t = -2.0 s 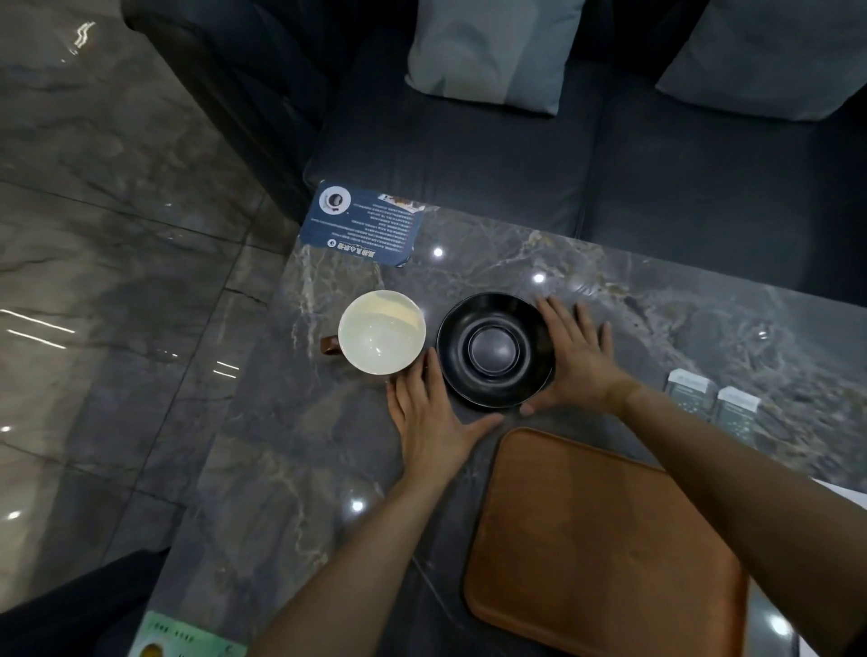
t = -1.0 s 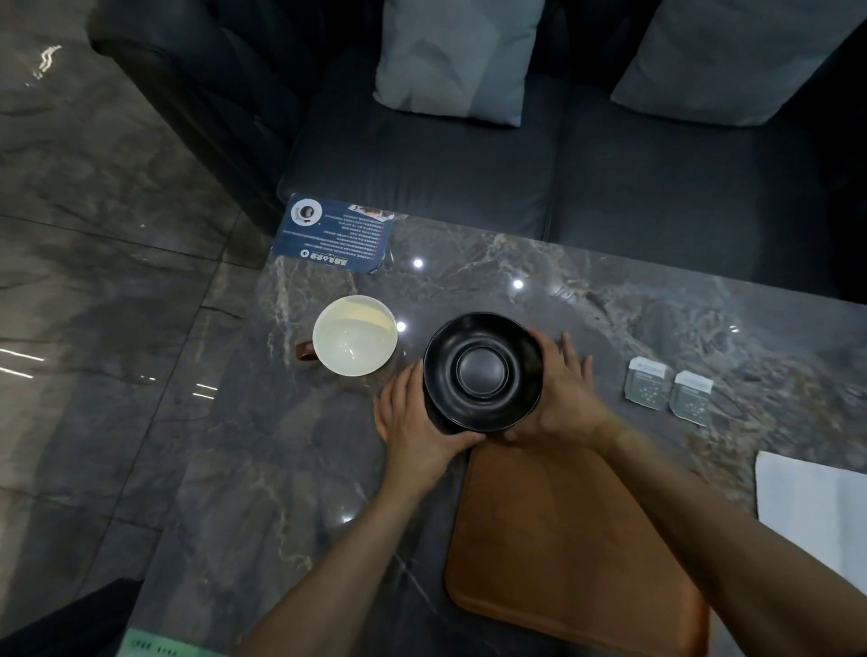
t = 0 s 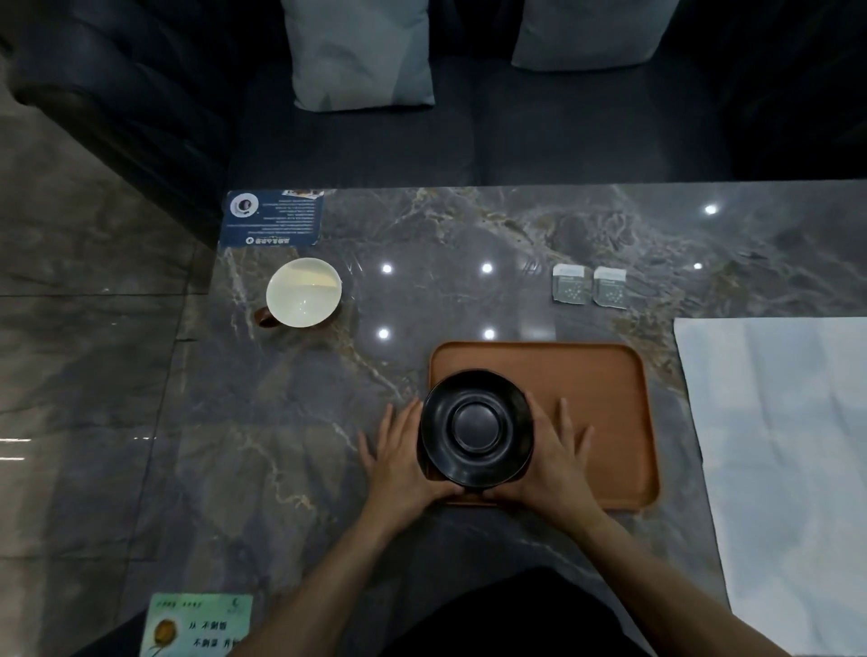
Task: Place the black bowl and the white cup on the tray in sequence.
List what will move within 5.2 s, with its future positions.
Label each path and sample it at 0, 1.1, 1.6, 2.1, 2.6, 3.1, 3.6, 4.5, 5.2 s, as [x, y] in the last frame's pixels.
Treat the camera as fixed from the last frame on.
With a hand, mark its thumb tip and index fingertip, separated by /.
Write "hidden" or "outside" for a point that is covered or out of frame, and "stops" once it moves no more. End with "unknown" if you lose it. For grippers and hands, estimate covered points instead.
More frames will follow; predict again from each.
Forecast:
white cup with brown handle: [303, 293] [303, 293] [303, 293] [303, 293] [303, 293] [303, 293] [304, 293] [422, 358] [487, 427]
left hand: [472, 485]/[421, 398] [462, 484]/[426, 397] [455, 478]/[424, 397] [360, 442]/[351, 414] [268, 355]/[254, 340] [265, 322]/[258, 313] [269, 325]/[261, 316] [371, 383]/[365, 368] [433, 436]/[429, 418]
right hand: [474, 491]/[521, 392] [495, 491]/[535, 402] [494, 488]/[536, 401] [474, 419]/[487, 378] [372, 352]/[374, 296] [327, 335]/[321, 267] [324, 334]/[318, 266] [434, 414]/[440, 327] [491, 480]/[514, 395]

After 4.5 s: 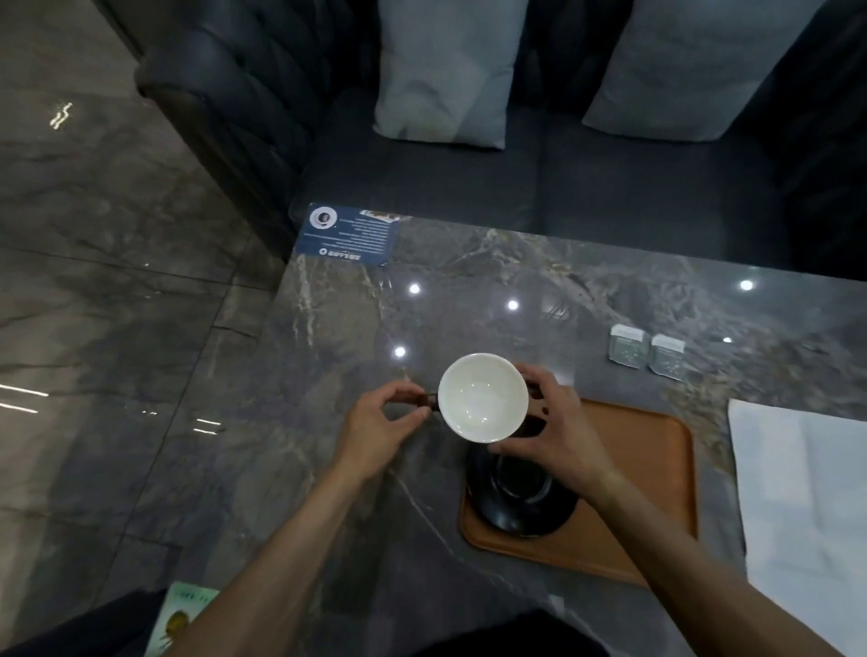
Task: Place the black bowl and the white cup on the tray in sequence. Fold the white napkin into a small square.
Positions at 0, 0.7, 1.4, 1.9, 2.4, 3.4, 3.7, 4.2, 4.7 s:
white cup with brown handle: [484, 397] [534, 477] stops
white cloth napkin: [807, 522] [807, 522] [807, 522] [807, 522] [807, 522] [807, 522] [807, 522] [807, 522] [802, 562]
left hand: [426, 411]/[423, 396] [476, 475]/[475, 456] [477, 468]/[476, 450] [477, 471]/[476, 452] [469, 501]/[456, 472] outside outside outside outside
right hand: [489, 455]/[507, 369] [532, 532]/[565, 449] [532, 529]/[567, 448] [533, 530]/[567, 446] [572, 528]/[583, 469] outside outside outside outside

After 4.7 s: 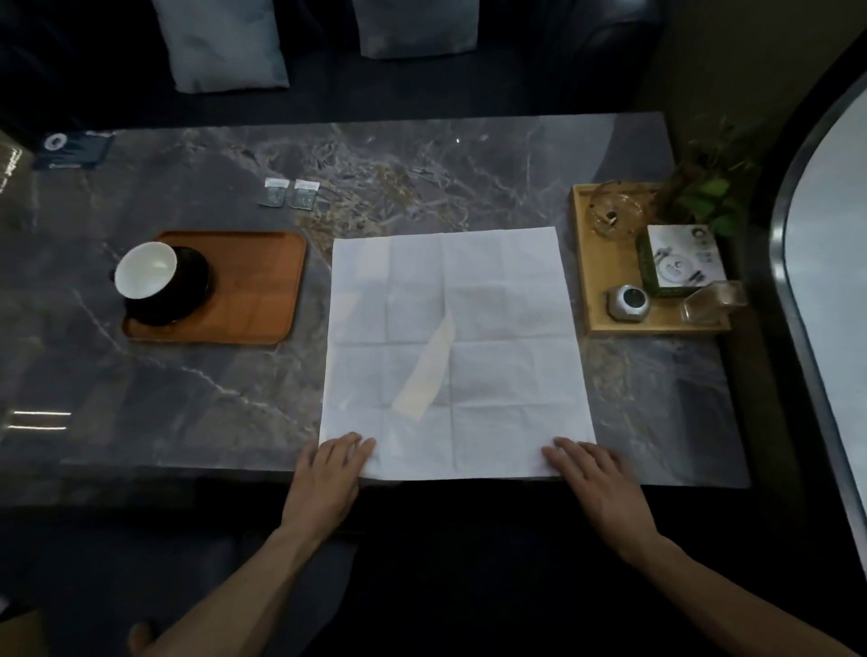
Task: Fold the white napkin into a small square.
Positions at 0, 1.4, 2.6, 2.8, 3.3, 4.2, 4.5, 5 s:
white cloth napkin: [451, 345] [457, 335] [460, 330] [460, 331] [461, 331] [463, 323] stops
left hand: [347, 482]/[361, 450] [337, 339]/[342, 339] [352, 243]/[354, 247] [351, 242]/[352, 247] [353, 239]/[347, 246] [460, 303]/[459, 281] [445, 314]/[441, 281] [382, 307]/[378, 274]
right hand: [571, 498]/[556, 455] [576, 340]/[571, 340] [550, 239]/[548, 240] [552, 240]/[551, 241] [552, 238]/[552, 238] [468, 297]/[477, 277] [479, 302]/[487, 275] [507, 307]/[516, 278]

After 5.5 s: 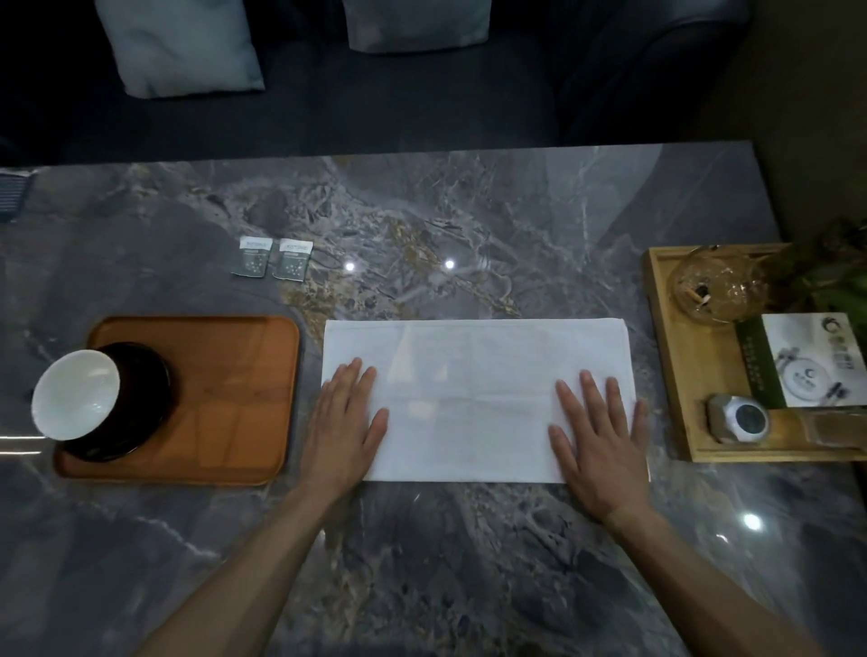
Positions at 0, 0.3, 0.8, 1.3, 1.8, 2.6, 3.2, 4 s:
white cloth napkin: [477, 398] [476, 399] [474, 398] [512, 403] [592, 401] [563, 388] [558, 392] [561, 397]
left hand: [382, 409]/[367, 371] [371, 408]/[320, 370] [344, 384]/[331, 387] [416, 370]/[406, 376] [602, 370]/[589, 373] [652, 397]/[623, 392] [538, 434]/[540, 406] [513, 480]/[506, 455]
right hand: [559, 426]/[567, 382] [592, 476]/[611, 433] [594, 484]/[615, 440] [601, 501]/[636, 454] [597, 501]/[652, 457] [597, 501]/[663, 460] [607, 507]/[634, 461] [648, 498]/[659, 468]

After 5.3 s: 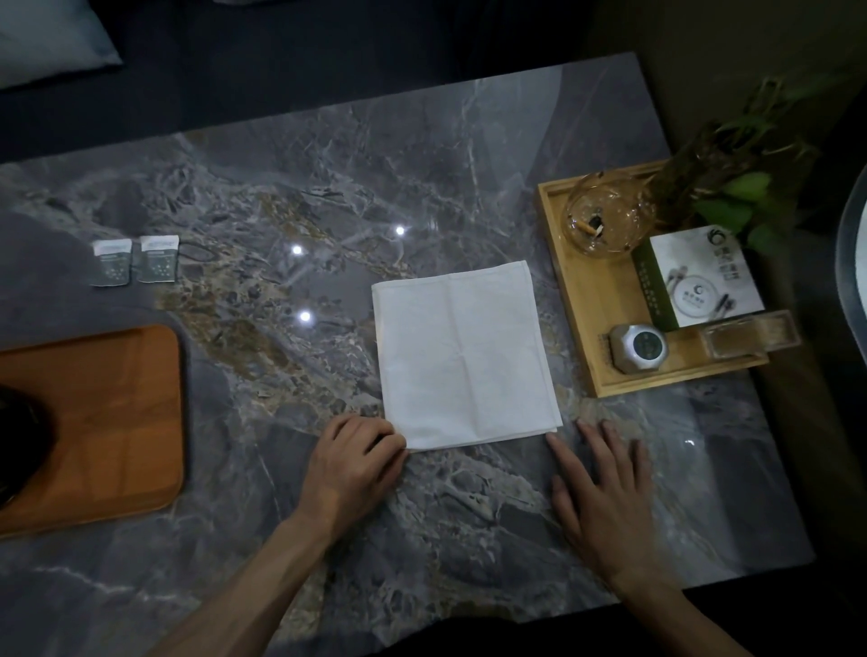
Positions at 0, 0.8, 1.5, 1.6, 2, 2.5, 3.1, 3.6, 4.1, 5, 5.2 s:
white cloth napkin: [462, 356] [459, 353] [453, 356] [453, 355] [455, 358] [454, 356] [456, 359] [457, 362] [452, 366] [457, 401] [457, 402]
left hand: [400, 442]/[395, 443] [436, 397]/[433, 381] [425, 349]/[387, 305] [421, 346]/[385, 303] [424, 325]/[392, 283] [427, 395]/[395, 347] [383, 302]/[381, 266] [382, 301]/[389, 286] [367, 311]/[368, 302] [380, 445]/[377, 437] [378, 441]/[377, 436]
right hand: [559, 477]/[558, 432] [498, 399]/[491, 361] [460, 368]/[471, 316] [459, 371]/[470, 318] [465, 338]/[483, 285] [474, 382]/[490, 327] [498, 307]/[483, 260] [499, 307]/[493, 271] [507, 299]/[500, 293] [524, 423]/[522, 414] [516, 432]/[518, 421]

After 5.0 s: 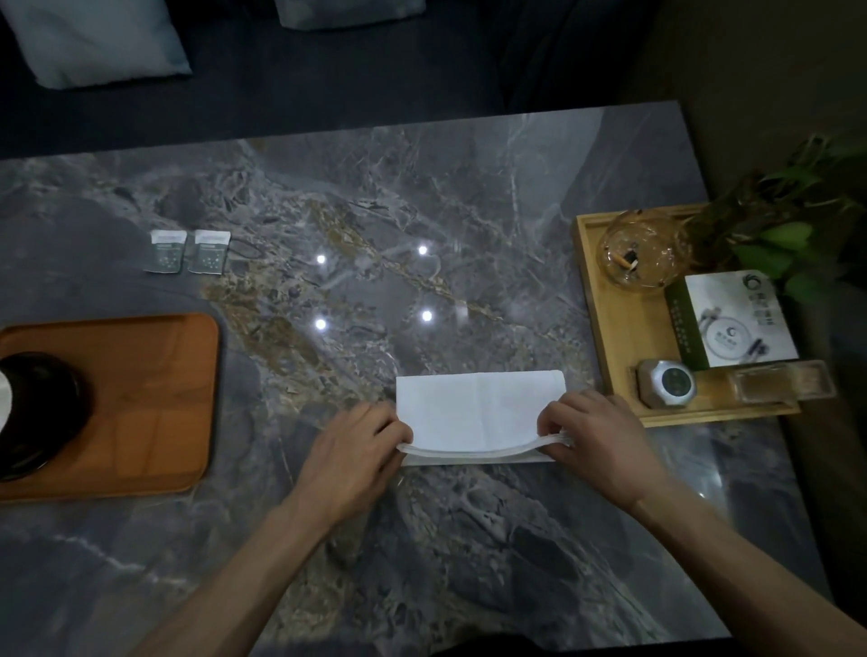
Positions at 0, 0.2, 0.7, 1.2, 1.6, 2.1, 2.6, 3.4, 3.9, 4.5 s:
white cloth napkin: [481, 417] [480, 418] [481, 418] [481, 420] [480, 416] [478, 418] [476, 420] [473, 422] [478, 425] [408, 437]
left hand: [401, 453]/[399, 444] [400, 449]/[398, 444] [404, 465]/[402, 451] [397, 467]/[400, 460] [441, 428]/[431, 413] [465, 430]/[450, 376] [464, 437]/[454, 378] [442, 429]/[422, 370] [421, 426]/[399, 381] [339, 427]/[344, 407]
right hand: [545, 447]/[545, 437] [537, 455]/[539, 444] [535, 470]/[535, 452] [536, 469]/[536, 456] [517, 418]/[515, 401] [489, 419]/[504, 374] [482, 431]/[496, 378] [505, 429]/[528, 379] [541, 460]/[578, 419] [468, 487]/[507, 435]

